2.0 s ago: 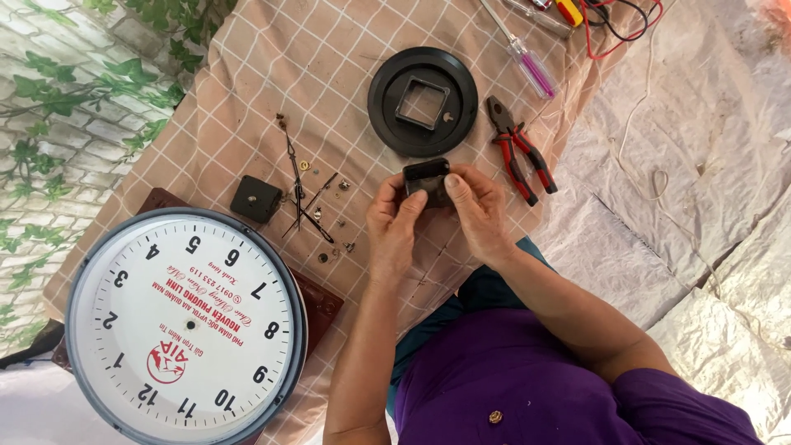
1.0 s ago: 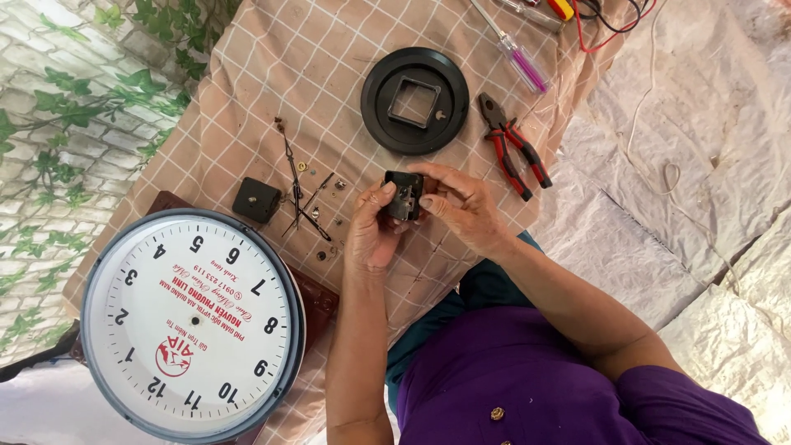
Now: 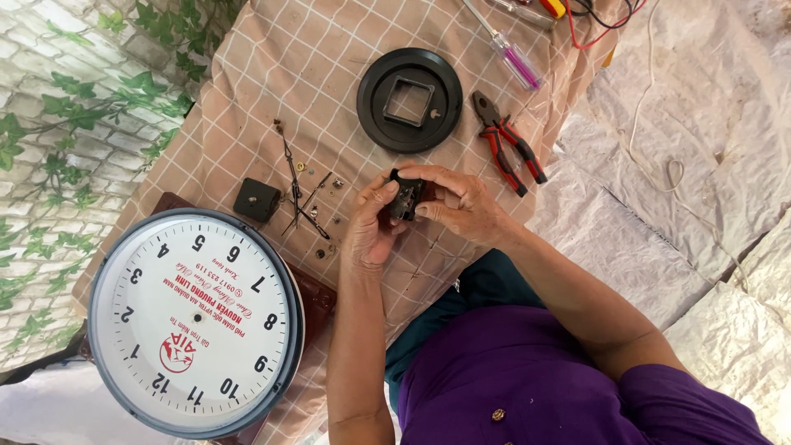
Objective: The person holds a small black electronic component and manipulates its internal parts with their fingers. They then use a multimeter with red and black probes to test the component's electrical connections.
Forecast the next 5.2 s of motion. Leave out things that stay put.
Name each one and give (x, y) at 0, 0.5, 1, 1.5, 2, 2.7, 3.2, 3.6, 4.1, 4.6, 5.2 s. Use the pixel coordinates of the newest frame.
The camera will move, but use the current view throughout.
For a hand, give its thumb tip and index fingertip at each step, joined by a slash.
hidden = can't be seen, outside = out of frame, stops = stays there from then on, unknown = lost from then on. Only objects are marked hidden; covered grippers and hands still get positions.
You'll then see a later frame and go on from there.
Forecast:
small black clock movement with gears and coil: (405, 195) (404, 195) (404, 187) (410, 184) (407, 187) (406, 185) (398, 183) (399, 173) (404, 176) stops
translucent dark plastic cover: (405, 198) (405, 200) (404, 188) (410, 185) (407, 187) (406, 186) (398, 184) (398, 174) (403, 176) stops
left hand: (396, 182)/(403, 172) (394, 180)/(391, 167) (378, 176)/(395, 166) (393, 188)/(401, 161) (391, 187)/(399, 164) (394, 188)/(402, 165) (390, 191)/(389, 159) (418, 200)/(378, 149) (417, 207)/(374, 147) stops
right hand: (409, 206)/(404, 171) (412, 204)/(404, 181) (401, 195)/(403, 168) (411, 196)/(414, 171) (405, 198)/(407, 171) (405, 194)/(405, 175) (400, 194)/(405, 171) (404, 188)/(405, 166) (422, 198)/(414, 142) (404, 203)/(386, 157) (404, 202)/(385, 157)

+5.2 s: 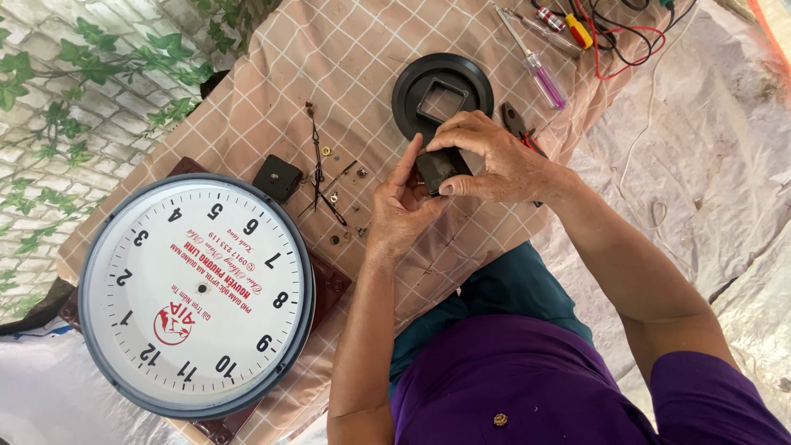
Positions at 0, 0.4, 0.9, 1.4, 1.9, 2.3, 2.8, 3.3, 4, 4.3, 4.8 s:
translucent dark plastic cover: (440, 169) (444, 171) (446, 171) (444, 172) (444, 171) (446, 172) (450, 175) (450, 171) (444, 154) (456, 136) (477, 163)
left hand: (452, 203)/(417, 139) (453, 205)/(424, 140) (455, 204)/(425, 141) (453, 202)/(425, 141) (453, 205)/(424, 139) (451, 202)/(423, 140) (452, 208)/(426, 141) (457, 204)/(425, 139) (459, 205)/(422, 137) (458, 205)/(430, 144) (445, 204)/(437, 156)
right hand: (441, 189)/(426, 145) (445, 189)/(431, 150) (445, 191)/(435, 149) (444, 189)/(432, 150) (450, 179)/(434, 149) (446, 192)/(434, 148) (445, 201)/(435, 151) (447, 190)/(440, 147) (451, 153)/(437, 143) (463, 139)/(446, 127) (468, 179)/(479, 134)

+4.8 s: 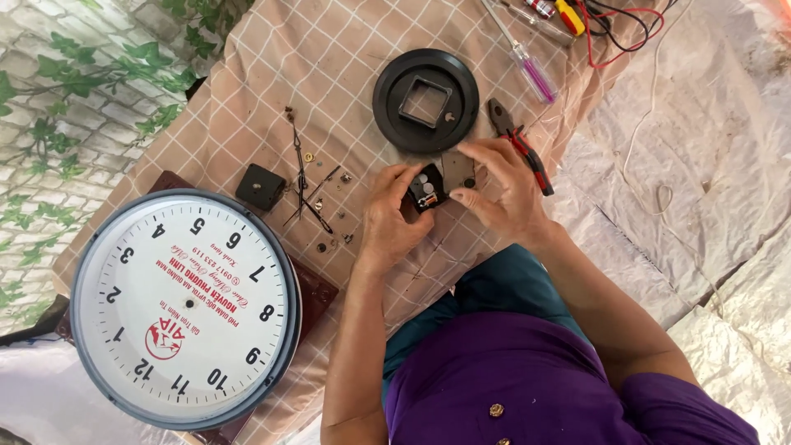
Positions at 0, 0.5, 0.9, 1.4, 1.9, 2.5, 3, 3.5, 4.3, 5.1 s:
small black clock movement with gears and coil: (425, 188) (423, 188) (419, 185) (412, 177) (404, 153) (425, 113) (431, 103) (425, 107) (422, 119) (415, 108)
left hand: (430, 210)/(419, 162) (427, 218)/(412, 165) (423, 208)/(408, 163) (421, 199)/(397, 156) (417, 174)/(383, 134) (434, 135)/(401, 96) (439, 122)/(411, 83) (434, 124)/(402, 88) (445, 139)/(384, 110) (399, 119)/(352, 95)
right hand: (449, 188)/(459, 140) (448, 195)/(455, 155) (447, 201)/(447, 161) (430, 204)/(419, 167) (439, 187)/(441, 146) (435, 192)/(436, 143) (434, 194)/(436, 151) (454, 183)/(455, 143) (576, 12)/outside outside

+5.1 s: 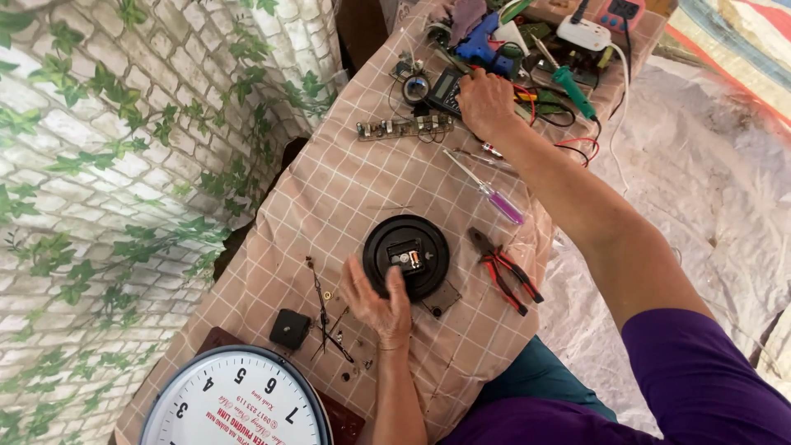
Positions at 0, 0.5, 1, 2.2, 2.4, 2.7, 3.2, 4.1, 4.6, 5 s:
left hand: (391, 268)/(352, 255) (397, 266)/(351, 252) (395, 265)/(349, 253) (394, 265)/(349, 253) (394, 265)/(351, 253) (397, 264)/(354, 252) (468, 176)/(427, 140) (482, 123)/(436, 89) (493, 129)/(434, 94) (491, 128)/(435, 92)
right hand: (457, 94)/(467, 89) (471, 102)/(460, 87) (470, 100)/(469, 97) (478, 112)/(462, 94) (482, 110)/(462, 97) (481, 109)/(461, 100) (476, 108)/(461, 96) (479, 118)/(462, 97) (476, 106)/(468, 99) (480, 110)/(465, 100)

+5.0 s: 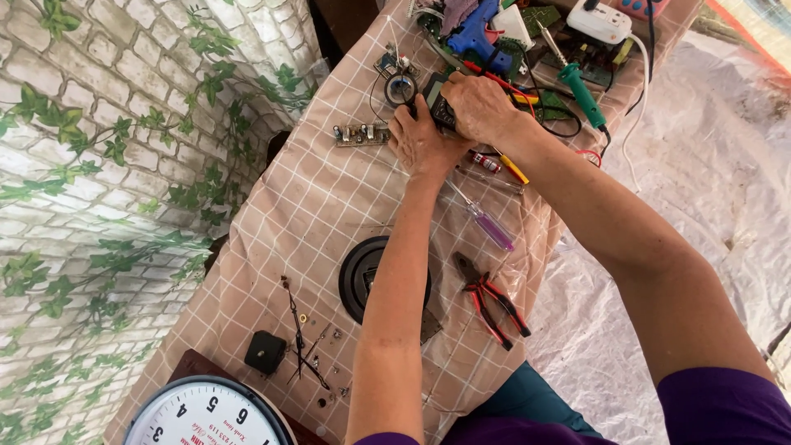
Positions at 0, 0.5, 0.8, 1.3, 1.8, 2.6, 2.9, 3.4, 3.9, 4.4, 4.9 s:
red multimeter probe: (489, 77) (489, 77) (489, 77) (489, 77) (505, 81) (423, 224) (416, 222) (397, 264) (399, 300) (401, 318) (393, 323)
left hand: (480, 136)/(418, 94) (479, 134)/(417, 96) (484, 136)/(415, 96) (468, 152)/(432, 113) (493, 240)/(466, 205) (424, 225)/(438, 219) (421, 222)/(432, 212) (407, 266)/(414, 254) (407, 303)/(415, 289) (409, 320)/(417, 307) (397, 324)/(403, 310)
right hand: (470, 112)/(453, 100) (469, 111)/(454, 100) (471, 102)/(474, 108) (519, 99)/(522, 81) (523, 85)/(520, 93) (521, 206)/(523, 188) (564, 201)/(577, 182) (550, 199)/(555, 180) (485, 359)/(487, 357) (473, 330)/(474, 329) (553, 206)/(557, 191)

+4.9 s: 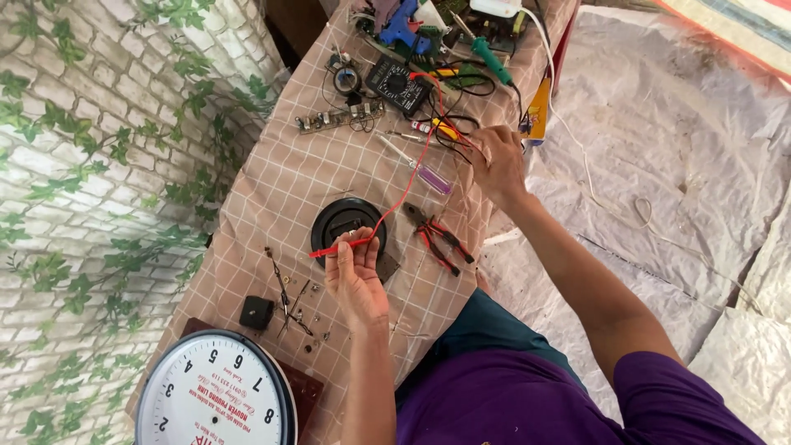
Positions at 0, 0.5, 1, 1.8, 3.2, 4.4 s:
red multimeter probe: (341, 247) (351, 242) (373, 237) (330, 242) (307, 297) (342, 258)
black multimeter probe: (418, 61) (418, 61) (426, 63) (446, 70) (568, 159) (372, 243)
left hand: (343, 245)/(347, 235) (357, 241)/(361, 231) (379, 238)/(385, 229) (333, 242)/(337, 229) (313, 306)/(306, 287) (342, 272)/(340, 258)
right hand: (473, 149)/(473, 136) (456, 110)/(461, 93) (417, 54)/(421, 20) (477, 69)/(468, 62) (567, 186)/(567, 167) (375, 252)/(368, 250)

